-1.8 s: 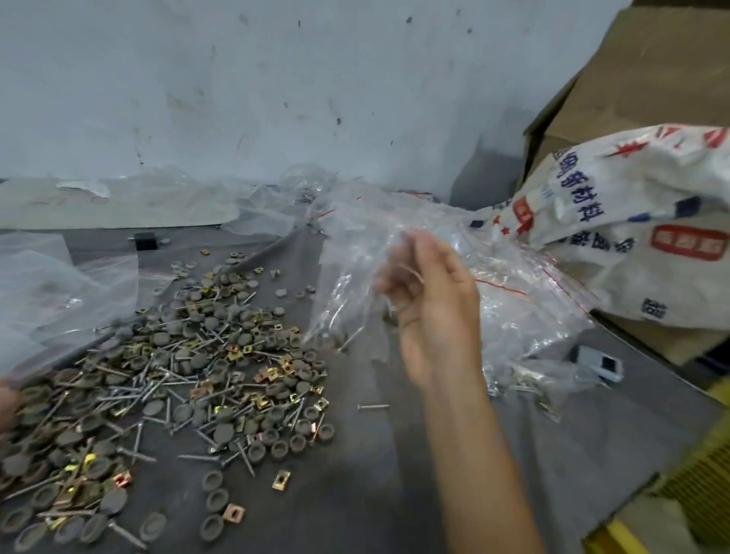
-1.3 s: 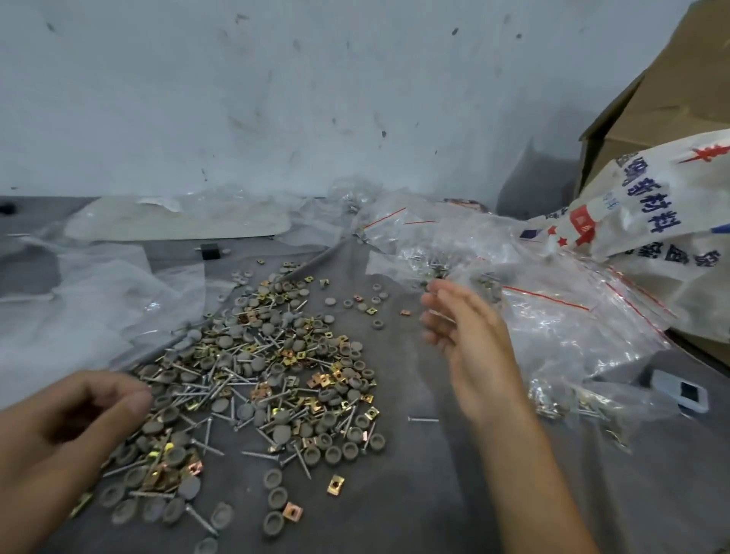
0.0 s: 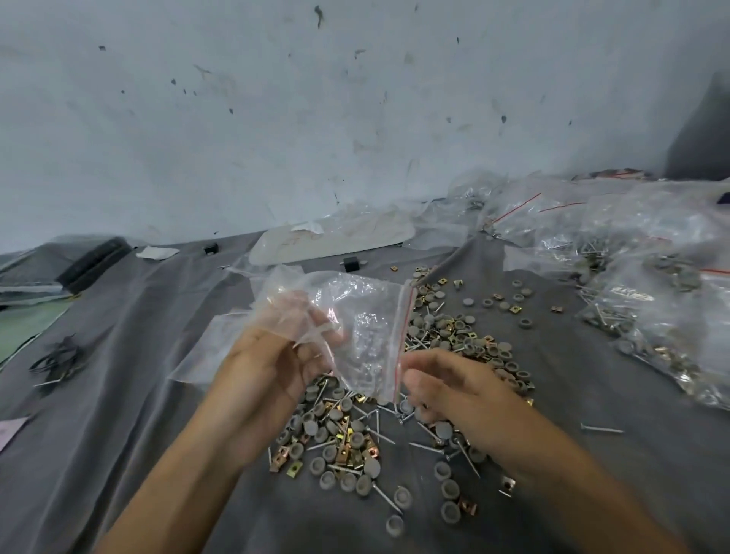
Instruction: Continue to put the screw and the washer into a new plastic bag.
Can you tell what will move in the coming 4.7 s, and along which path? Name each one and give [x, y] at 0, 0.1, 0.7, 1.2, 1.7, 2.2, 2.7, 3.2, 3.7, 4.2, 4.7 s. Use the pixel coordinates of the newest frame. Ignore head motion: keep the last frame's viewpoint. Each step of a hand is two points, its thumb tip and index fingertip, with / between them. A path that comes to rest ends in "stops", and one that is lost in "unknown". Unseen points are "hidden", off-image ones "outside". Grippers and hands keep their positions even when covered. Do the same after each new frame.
small clear zip bag with red seal: [351, 331] [368, 345] [402, 384] [409, 399] [380, 414] [393, 399] [413, 418] [435, 440] [478, 397] [466, 406] [431, 423]
left hand: [307, 313]/[317, 306] [325, 328]/[336, 325] [392, 431]/[357, 368] [401, 460]/[399, 407] [335, 434]/[359, 412] [322, 399]/[312, 403] [374, 441]/[392, 371] [400, 448]/[431, 449] [322, 431]/[307, 392] [321, 395]/[320, 381] [390, 411]/[395, 398]
right hand: [407, 376]/[392, 364] [427, 357]/[387, 361] [385, 400]/[413, 404] [358, 431]/[416, 438] [394, 397]/[386, 364] [444, 348]/[447, 333] [397, 488]/[377, 346] [404, 495]/[375, 380] [464, 411]/[436, 347] [450, 426]/[423, 360] [409, 448]/[386, 375]

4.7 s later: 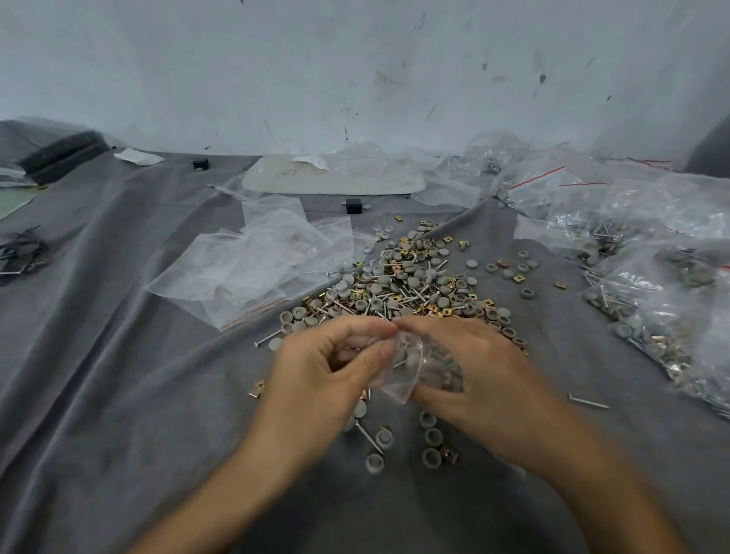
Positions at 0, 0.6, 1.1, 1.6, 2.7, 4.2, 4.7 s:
small clear zip bag with red seal: [427, 371] [433, 371] [522, 342] [515, 338] [486, 353] [435, 368] [452, 357]
left hand: [392, 351]/[400, 339] [399, 346]/[412, 328] [294, 284]/[310, 273] [319, 328]/[328, 323] [331, 353]/[330, 339] [385, 349]/[389, 333] [330, 320]/[343, 313]
right hand: [402, 391]/[389, 317] [411, 394]/[394, 313] [503, 314]/[510, 237] [494, 332]/[511, 247] [462, 356]/[476, 311] [406, 397]/[413, 337] [426, 382]/[437, 331]

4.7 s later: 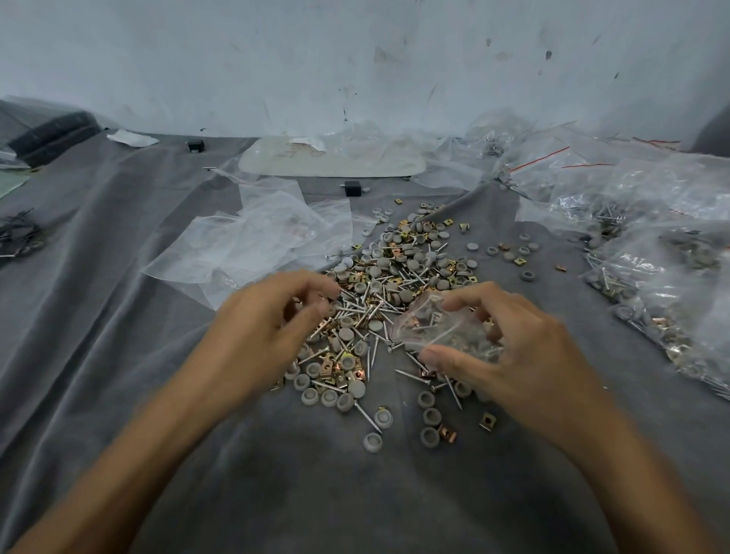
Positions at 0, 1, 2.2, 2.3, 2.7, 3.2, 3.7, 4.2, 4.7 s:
small clear zip bag with red seal: [451, 337] [447, 339] [443, 342] [444, 341] [452, 347] [448, 336] [524, 309] [544, 306] [510, 321]
left hand: [328, 302]/[341, 294] [356, 341]/[370, 323] [364, 352]/[359, 347] [366, 331]/[363, 331] [417, 323]/[426, 307] [405, 302]/[406, 278] [365, 297]/[374, 284] [365, 310]/[375, 302] [412, 355]/[379, 349]
right hand: [424, 362]/[436, 311] [424, 360]/[437, 310] [424, 365]/[433, 315] [425, 365]/[434, 315] [420, 365]/[431, 316] [428, 362]/[445, 310] [547, 264]/[566, 251] [572, 253]/[614, 219] [523, 275]/[550, 240]

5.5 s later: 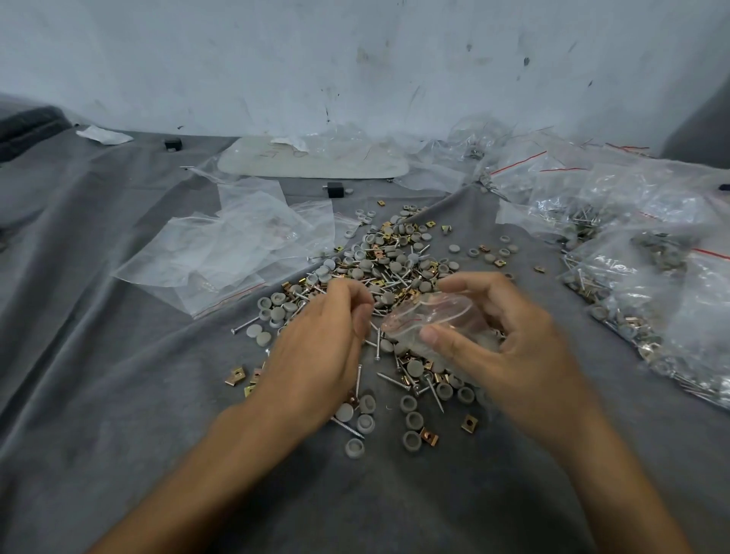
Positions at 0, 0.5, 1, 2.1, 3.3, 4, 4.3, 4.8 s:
left hand: [371, 309]/[373, 310] [335, 289]/[342, 280] [363, 344]/[351, 331] [377, 302]/[382, 311] [392, 352]/[372, 333] [363, 335]/[354, 334] [352, 293]/[356, 295] [358, 298]/[366, 294]
right hand: [424, 329]/[437, 287] [442, 320]/[457, 276] [443, 317]/[458, 273] [425, 331]/[435, 290] [436, 324]/[448, 282] [436, 326]/[447, 283] [430, 333]/[440, 287] [439, 322]/[449, 281]

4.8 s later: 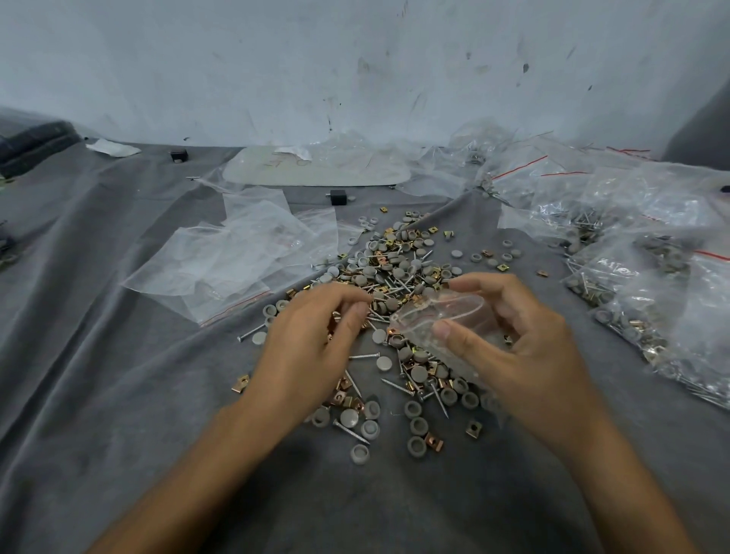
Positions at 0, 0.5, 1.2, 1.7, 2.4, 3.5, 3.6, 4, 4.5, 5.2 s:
small clear zip bag with red seal: [451, 337] [486, 326] [440, 338] [457, 333] [456, 332] [461, 330] [488, 327] [517, 318] [517, 326] [523, 319]
left hand: [362, 304]/[370, 301] [361, 331]/[357, 339] [378, 315]/[377, 312] [385, 333]/[387, 328] [384, 338]/[380, 342] [367, 306]/[381, 281] [364, 304]/[377, 283] [361, 305]/[377, 287] [352, 322]/[362, 316] [469, 314]/[445, 312]
right hand: [442, 328]/[451, 287] [503, 286]/[512, 253] [425, 334]/[439, 286] [449, 315]/[463, 277] [450, 313]/[464, 274] [456, 312]/[468, 272] [508, 283]/[520, 248] [565, 256]/[577, 230] [554, 261]/[567, 237] [545, 256]/[568, 237]

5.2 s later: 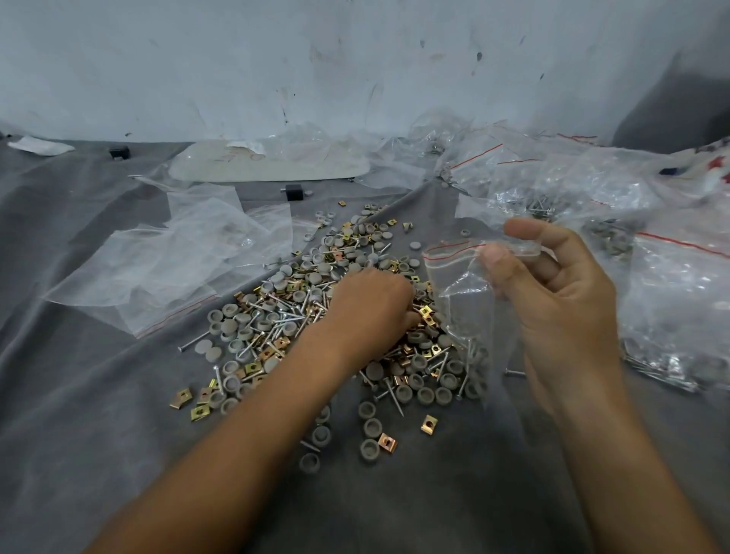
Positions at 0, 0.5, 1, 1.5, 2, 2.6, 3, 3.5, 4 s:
small clear zip bag with red seal: [470, 311] [453, 326] [437, 326] [435, 324] [433, 322] [436, 327] [450, 324] stops
small brass clip nuts: hidden hidden [384, 247] [408, 269] [411, 276] [416, 277] hidden hidden hidden
left hand: [426, 307]/[403, 306] [401, 321]/[395, 317] [374, 253]/[386, 244] [396, 270]/[413, 260] [394, 278]/[415, 261] [405, 277]/[420, 252] [378, 298]/[388, 301] [386, 334]/[394, 338] [382, 331]/[385, 327]
right hand: [487, 244]/[509, 224] [456, 269]/[472, 241] [432, 284]/[443, 254] [426, 297]/[441, 253] [412, 304]/[430, 254] [418, 303]/[436, 252] [444, 279]/[470, 239] [446, 282]/[467, 240] [441, 279]/[466, 243]

